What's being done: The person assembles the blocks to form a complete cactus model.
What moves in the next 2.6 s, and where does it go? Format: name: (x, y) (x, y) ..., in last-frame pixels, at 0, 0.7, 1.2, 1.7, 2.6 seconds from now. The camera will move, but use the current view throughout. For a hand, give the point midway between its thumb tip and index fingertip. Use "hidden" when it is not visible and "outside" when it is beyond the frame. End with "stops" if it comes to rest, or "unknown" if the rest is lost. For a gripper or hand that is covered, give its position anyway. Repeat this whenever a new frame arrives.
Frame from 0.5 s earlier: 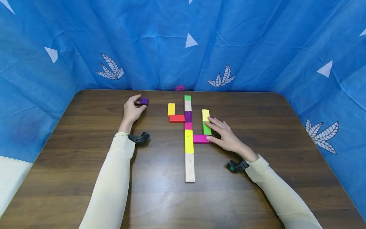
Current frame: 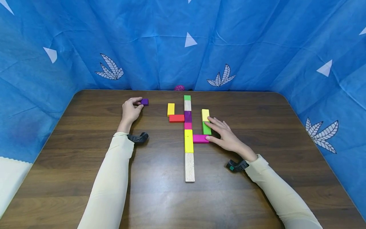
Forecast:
small purple cube block: (145, 102) (147, 99) (164, 98) (168, 100) hidden
left hand: (140, 101) (143, 98) (160, 96) (164, 99) unknown

